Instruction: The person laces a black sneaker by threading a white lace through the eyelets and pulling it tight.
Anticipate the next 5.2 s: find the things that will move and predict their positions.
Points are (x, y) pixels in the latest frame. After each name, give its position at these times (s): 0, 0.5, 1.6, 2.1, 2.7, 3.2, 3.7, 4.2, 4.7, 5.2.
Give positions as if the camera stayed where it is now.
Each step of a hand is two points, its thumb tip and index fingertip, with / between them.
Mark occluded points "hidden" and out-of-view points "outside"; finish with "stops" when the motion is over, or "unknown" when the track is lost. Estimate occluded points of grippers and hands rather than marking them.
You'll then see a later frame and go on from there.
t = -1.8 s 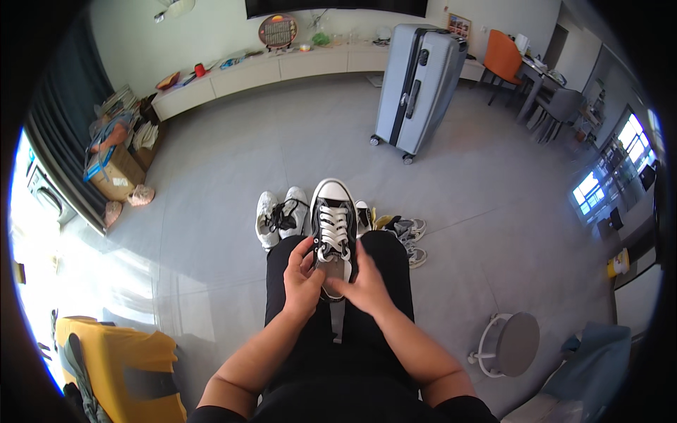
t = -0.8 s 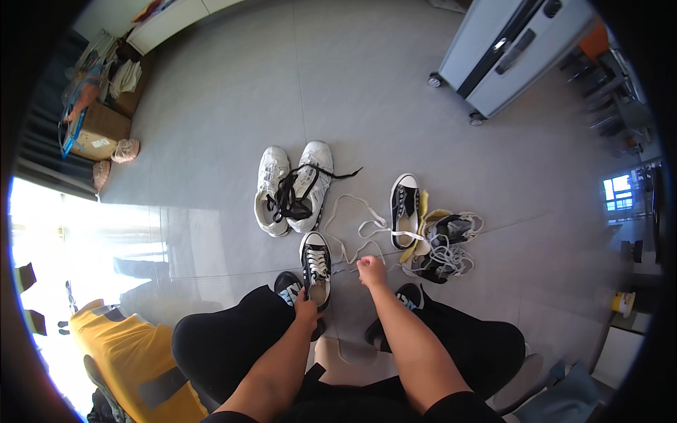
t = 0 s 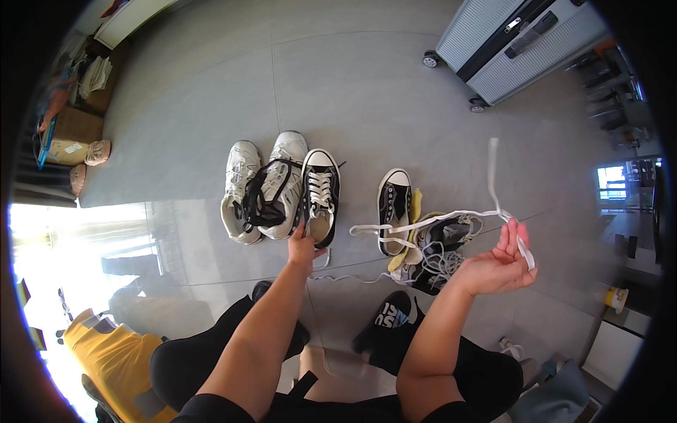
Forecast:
black canvas sneaker: (320, 198) (319, 187) (309, 285) stops
black canvas sneaker: (395, 210) (393, 208) (348, 407) outside outside (340, 418) (339, 422) outside outside outside
white shoelace: (465, 215) (414, 226) outside outside (376, 407) (516, 415) (388, 413) (393, 422) outside outside
left hand: (314, 240)/(308, 221) (306, 223)/(297, 222) (325, 421)/(325, 376) outside/(298, 410) outside/(291, 399) outside/(303, 386) (314, 422)/(313, 411) outside outside outside
right hand: (522, 250)/(525, 249) (377, 247)/(387, 247) outside outside (379, 411)/(394, 407) outside outside outside outside outside

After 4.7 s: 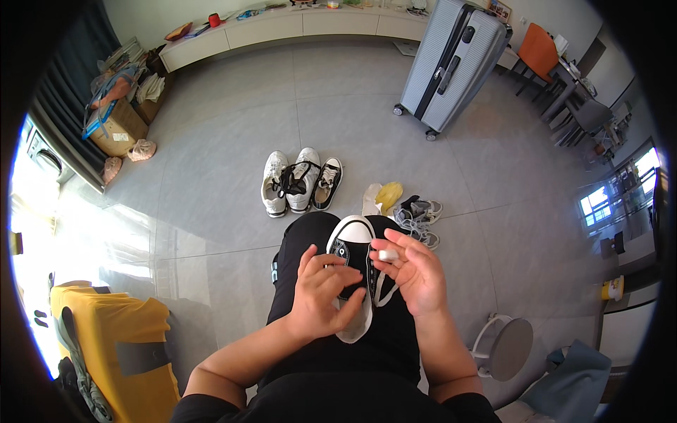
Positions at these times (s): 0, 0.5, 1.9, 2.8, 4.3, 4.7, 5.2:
white shoelace: (386, 264) (364, 258) (369, 167) (385, 153) (367, 201) (355, 183) (367, 196)
left hand: (363, 292)/(357, 279) (324, 246)/(328, 244) (343, 158)/(355, 161) (393, 175)/(392, 160) (281, 168)/(295, 161) (339, 174)/(344, 158) (354, 194)/(361, 177)
right hand: (406, 248)/(388, 234) (396, 263)/(393, 257) (358, 165)/(360, 178) (388, 100)/(370, 117) (447, 172)/(439, 168) (351, 203)/(357, 213) (376, 186)/(362, 200)

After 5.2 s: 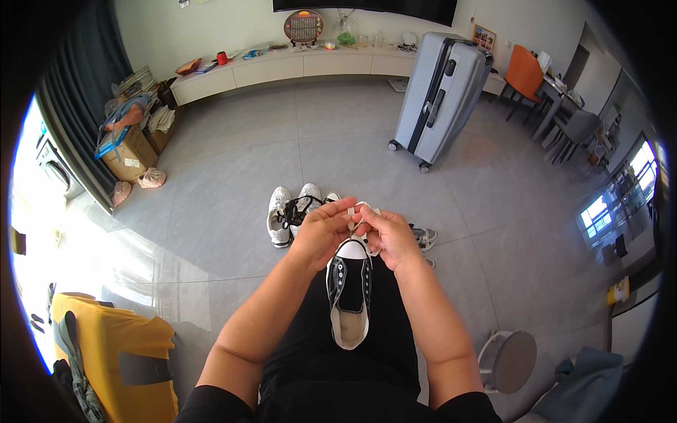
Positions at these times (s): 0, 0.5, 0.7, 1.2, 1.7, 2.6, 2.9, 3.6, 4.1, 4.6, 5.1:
white shoelace: (360, 215) (366, 221) (350, 228) (351, 223) (355, 225) (385, 244) (379, 243) (378, 250) (369, 257) (418, 253) (407, 266)
left hand: (348, 214)/(355, 200) (332, 229)/(333, 210) (254, 199)/(258, 186) (226, 216)/(228, 209) (229, 210)/(231, 201) (379, 252)/(386, 233) (372, 244)/(374, 228) (364, 252)/(368, 237) (363, 267)/(368, 238) (345, 249)/(348, 238) (351, 257)/(350, 248)
right hand: (366, 205)/(355, 218) (397, 194)/(391, 202) (442, 197)/(437, 201) (468, 223)/(461, 226) (465, 215)/(452, 219) (430, 228)/(431, 241) (393, 239)/(400, 257) (388, 251)/(381, 254) (370, 272)/(367, 260) (477, 252)/(475, 241) (439, 236)/(434, 239)

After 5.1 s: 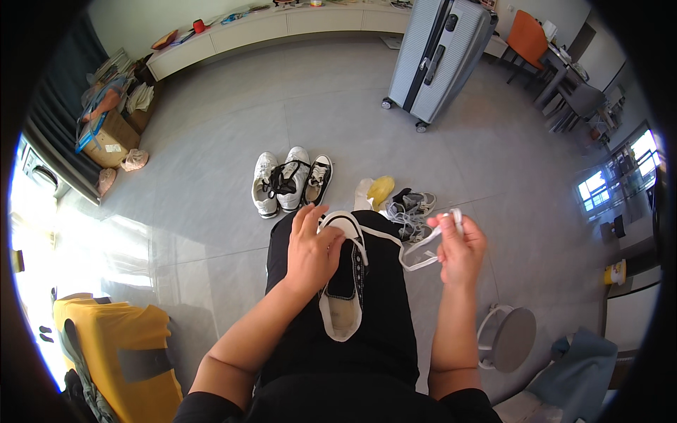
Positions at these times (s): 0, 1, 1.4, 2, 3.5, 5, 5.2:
white shoelace: (407, 250) (388, 258) (385, 252) (378, 249) (345, 247) (374, 250) (369, 250)
left hand: (342, 237)/(339, 227) (339, 254)/(344, 246) (346, 255)/(350, 246) (347, 254)/(348, 246) (250, 207)/(249, 210) (344, 249)/(339, 248) (320, 244)/(313, 247)
right hand: (445, 215)/(439, 218) (375, 251)/(381, 255) (374, 250)/(380, 249) (364, 250)/(368, 247) (341, 267)/(361, 232) (363, 262)/(380, 227) (363, 261)/(381, 227)

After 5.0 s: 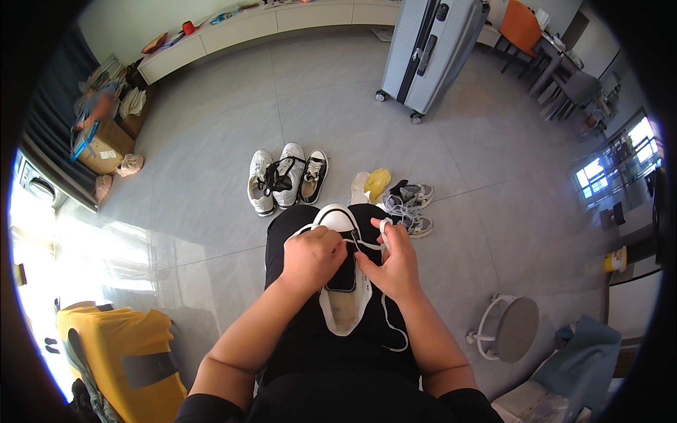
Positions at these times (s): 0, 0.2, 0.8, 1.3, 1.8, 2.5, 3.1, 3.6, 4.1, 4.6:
black canvas sneaker: (343, 271) (340, 270) (337, 269) (337, 269) (341, 270) (340, 271) (332, 271) (328, 271) (343, 264) (344, 264)
white shoelace: (370, 244) (366, 244) (362, 244) (379, 246) (384, 244) (383, 246) (365, 238) (342, 246) (354, 232) (354, 229)
left hand: (340, 244)/(335, 244) (315, 240)/(309, 243) (278, 235)/(272, 240) (318, 245)/(312, 236) (344, 243)/(341, 241) (343, 245)/(340, 242) (317, 244)/(310, 248) (282, 239)/(276, 242) (337, 243)/(334, 229) (332, 239)/(325, 239)
right hand: (360, 256)/(375, 220) (360, 256)/(376, 220) (374, 242)/(377, 219) (412, 232)/(408, 249) (409, 229)/(395, 233) (408, 239)/(404, 241) (384, 236)/(380, 234) (356, 244)/(354, 245) (362, 234)/(361, 234) (363, 230)/(357, 228)

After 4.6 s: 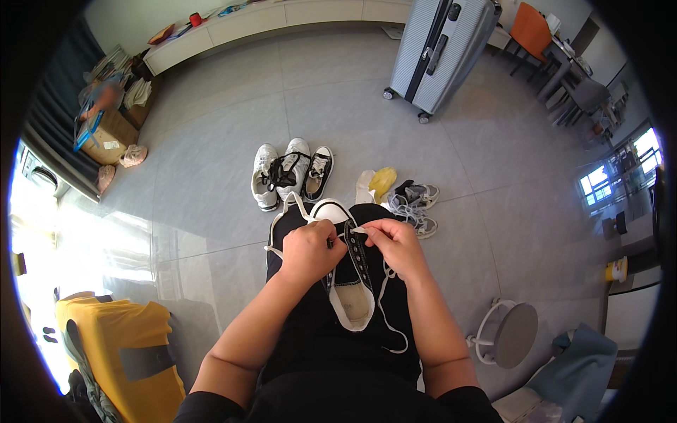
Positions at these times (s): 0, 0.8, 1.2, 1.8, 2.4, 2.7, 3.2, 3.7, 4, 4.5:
black canvas sneaker: (347, 265) (342, 264) (343, 264) (344, 284) (344, 265) stops
white shoelace: (359, 229) (354, 234) (357, 234) (395, 240) (374, 234) (383, 225) (384, 224) (385, 224) (384, 225) (332, 232)
left hand: (336, 239)/(329, 239) (309, 236)/(302, 239) (307, 231)/(294, 227) (327, 256)/(316, 177) (345, 254)/(323, 245) (321, 252)/(314, 239) (316, 253)/(315, 240) (318, 253)/(317, 240) (316, 240)/(318, 238) (191, 216)/(201, 213)
right hand: (368, 231)/(362, 229) (343, 258)/(358, 212) (347, 253)/(361, 213) (324, 236)/(323, 227) (380, 203)/(377, 199) (329, 236)/(329, 233) (332, 241)/(332, 236) (334, 243)/(333, 236) (330, 238)/(329, 230) (382, 219)/(384, 210)

